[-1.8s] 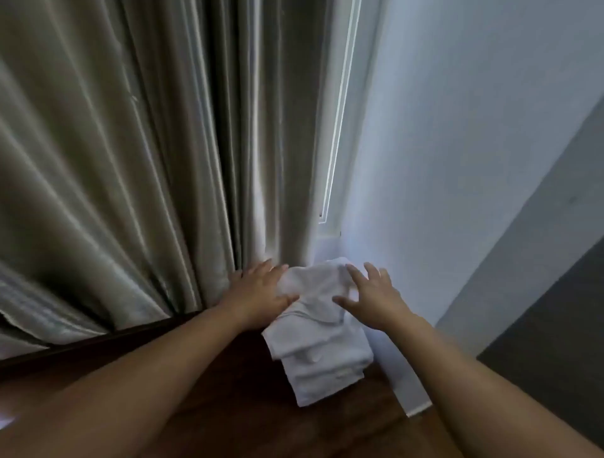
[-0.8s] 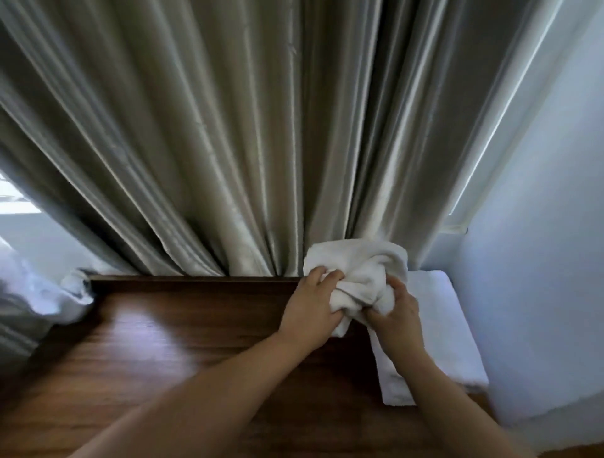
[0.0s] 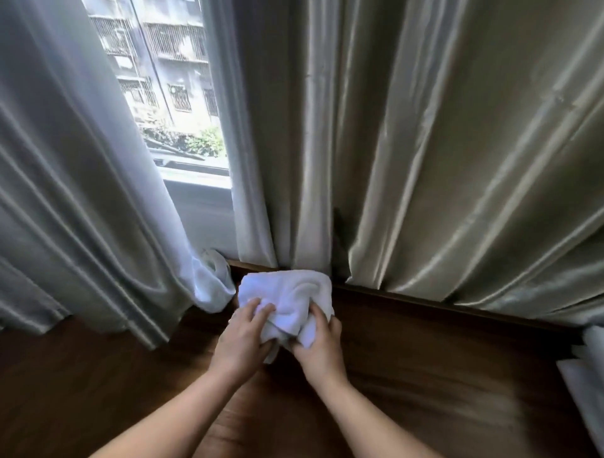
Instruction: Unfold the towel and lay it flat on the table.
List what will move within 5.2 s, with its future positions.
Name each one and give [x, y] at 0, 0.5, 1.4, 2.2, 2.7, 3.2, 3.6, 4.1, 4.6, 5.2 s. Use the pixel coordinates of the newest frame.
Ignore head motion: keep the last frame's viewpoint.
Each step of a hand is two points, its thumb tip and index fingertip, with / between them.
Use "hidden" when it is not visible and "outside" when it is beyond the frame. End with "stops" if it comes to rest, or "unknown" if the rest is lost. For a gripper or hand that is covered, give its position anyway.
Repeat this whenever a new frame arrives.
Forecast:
white hand towel with printed logo: [286, 300] [268, 311] outside [482, 439] [460, 455] outside [440, 432] [412, 423] [417, 438] [419, 439]
plain white hand towel: hidden [209, 353] [367, 372] stops
left hand: [274, 344]/[271, 307] [266, 348]/[264, 311] [439, 374]/[437, 374] [431, 451]/outside [327, 447]/[334, 428] outside/[327, 455] [361, 390]/[341, 363] [304, 353]/[297, 327] [332, 378]/[320, 343] [308, 453]/[300, 414]
right hand: [282, 339]/[308, 299] [303, 333]/[292, 319] [561, 409]/[557, 411] outside unknown

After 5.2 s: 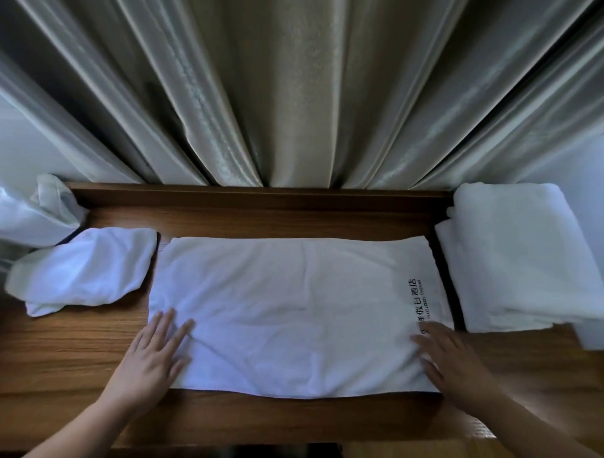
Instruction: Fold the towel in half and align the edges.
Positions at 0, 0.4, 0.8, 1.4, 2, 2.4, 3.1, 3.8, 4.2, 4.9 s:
white hand towel with printed logo: [300, 316] [303, 316] [305, 317] [231, 320] [210, 324] [228, 307] [233, 307] [247, 311] [245, 329] [240, 323]
left hand: [186, 354]/[184, 323] [155, 362]/[145, 359] [168, 372]/[143, 378] [143, 385]/[141, 354] [143, 344]/[129, 368] [162, 241]/[169, 263] [174, 265]/[154, 259] [177, 363]/[169, 378] [176, 400]/[161, 405] [162, 383]/[166, 381]
right hand: [426, 362]/[418, 345] [455, 366]/[466, 364] [451, 368]/[455, 379] [210, 323]/[215, 304] [232, 310]/[233, 298] [292, 242]/[303, 247] [294, 244]/[304, 252] [314, 344]/[332, 333] [316, 378]/[333, 363] [327, 359]/[323, 350]

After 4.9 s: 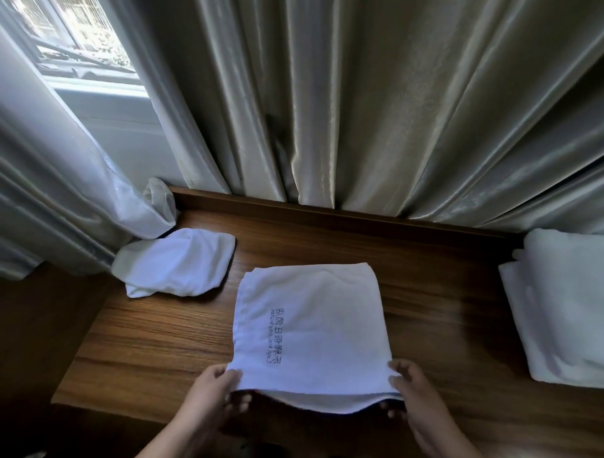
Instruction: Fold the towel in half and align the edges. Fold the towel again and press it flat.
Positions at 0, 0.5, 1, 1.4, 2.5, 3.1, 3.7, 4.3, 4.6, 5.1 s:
white hand towel with printed logo: [311, 332] [309, 295] [312, 293] [314, 285] [251, 230] [245, 236] [221, 236] [222, 234] [223, 232] [230, 240]
plain white hand towel: [176, 263] [176, 263] [176, 263] [176, 263] [158, 263] [175, 298] [257, 321] [308, 331] [317, 338] [369, 353]
left hand: [241, 375]/[242, 374] [248, 269]/[238, 265] [260, 290]/[252, 293] [247, 273]/[240, 278] [220, 257]/[201, 245] [191, 320]/[199, 298] [278, 339]/[287, 320] [237, 266]/[235, 244] [251, 269]/[245, 250] [352, 339]/[328, 322]
right hand: [392, 380]/[387, 371] [374, 264]/[379, 263] [376, 284]/[379, 289] [377, 282]/[381, 288] [295, 254]/[301, 229] [277, 275]/[267, 252] [249, 266]/[250, 246] [322, 347]/[313, 349] [338, 367]/[352, 329] [404, 339]/[410, 337]

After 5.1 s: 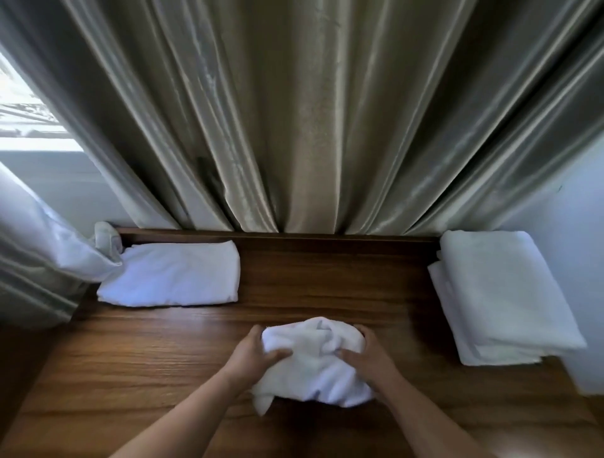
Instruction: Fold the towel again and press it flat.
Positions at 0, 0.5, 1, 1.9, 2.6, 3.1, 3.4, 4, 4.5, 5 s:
plain white hand towel: [311, 362] [371, 348] [338, 345] [303, 350] [304, 341] [305, 346] [289, 346] [230, 349] [230, 347] [236, 355]
left hand: [292, 350]/[271, 338] [314, 329]/[312, 271] [286, 263]/[267, 268] [194, 276]/[193, 265] [215, 389]/[222, 335] [184, 391]/[164, 370] [185, 388]/[171, 388] [160, 395]/[162, 412] [163, 386]/[151, 403] [178, 357]/[181, 361]
right hand: [337, 343]/[343, 341] [357, 322]/[336, 269] [410, 328]/[419, 316] [420, 284]/[416, 280] [395, 379]/[398, 335] [435, 389]/[448, 385] [389, 354]/[393, 346] [160, 424]/[156, 416] [279, 419]/[295, 388] [300, 446]/[304, 422]

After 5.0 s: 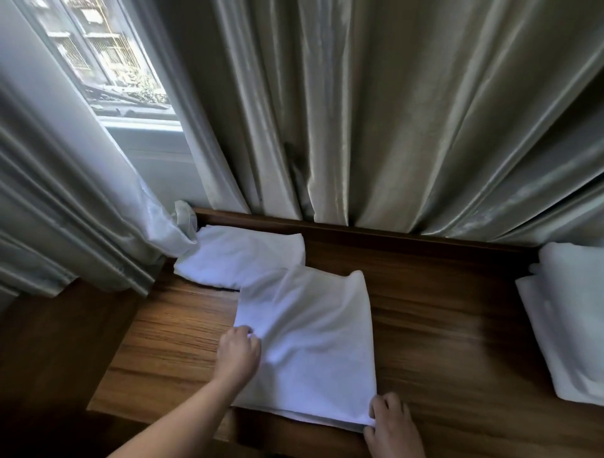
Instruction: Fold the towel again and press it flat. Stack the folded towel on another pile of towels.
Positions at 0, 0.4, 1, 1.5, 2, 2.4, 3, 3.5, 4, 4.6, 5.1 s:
plain white hand towel: [307, 346] [312, 350] [306, 350] [303, 348] [303, 348] [315, 346] [385, 339] [387, 340] [383, 352] stops
left hand: [250, 339]/[250, 343] [291, 289]/[289, 305] [264, 301]/[245, 291] [245, 296]/[242, 297] [246, 292]/[242, 296] [265, 288]/[262, 291] [333, 283]/[328, 275] [329, 368]/[310, 367] [312, 395]/[303, 394] [354, 321]/[339, 290] [341, 283]/[335, 279]
right hand: [367, 450]/[373, 427] outside/[375, 440] [353, 432]/[368, 413] [370, 283]/[368, 295] [354, 276]/[357, 289] [386, 285]/[391, 293] [451, 290]/[453, 305] [443, 422]/[450, 395] outside/[466, 454] [406, 340]/[422, 312] [402, 320]/[414, 294]

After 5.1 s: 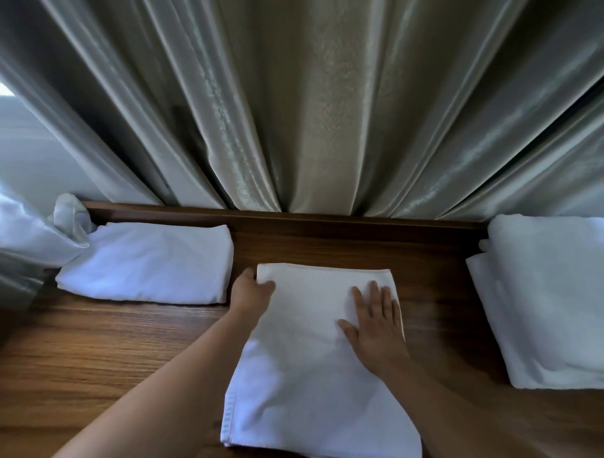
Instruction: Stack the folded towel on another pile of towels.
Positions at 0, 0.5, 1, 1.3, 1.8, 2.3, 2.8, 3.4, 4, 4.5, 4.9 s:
plain white hand towel: [321, 359] [320, 359] [317, 361] [315, 366] [314, 371] [314, 367] [315, 322] [315, 315] [315, 315] [320, 328] [263, 331]
left hand: [273, 281]/[266, 276] [288, 312]/[278, 277] [270, 403]/[268, 354] outside/[250, 407] [215, 456]/[230, 444] [224, 443]/[231, 438] [234, 297]/[236, 304] [290, 308]/[289, 282] [291, 321]/[284, 286] [261, 310]/[241, 317] [180, 317]/[173, 298]
right hand: [343, 318]/[358, 286] [347, 314]/[361, 283] [346, 385]/[356, 338] outside/[369, 397] outside [406, 449]/[396, 426] [395, 297]/[401, 316] [345, 299]/[349, 270] [334, 323]/[343, 286] [372, 304]/[389, 314] [334, 288]/[347, 286]

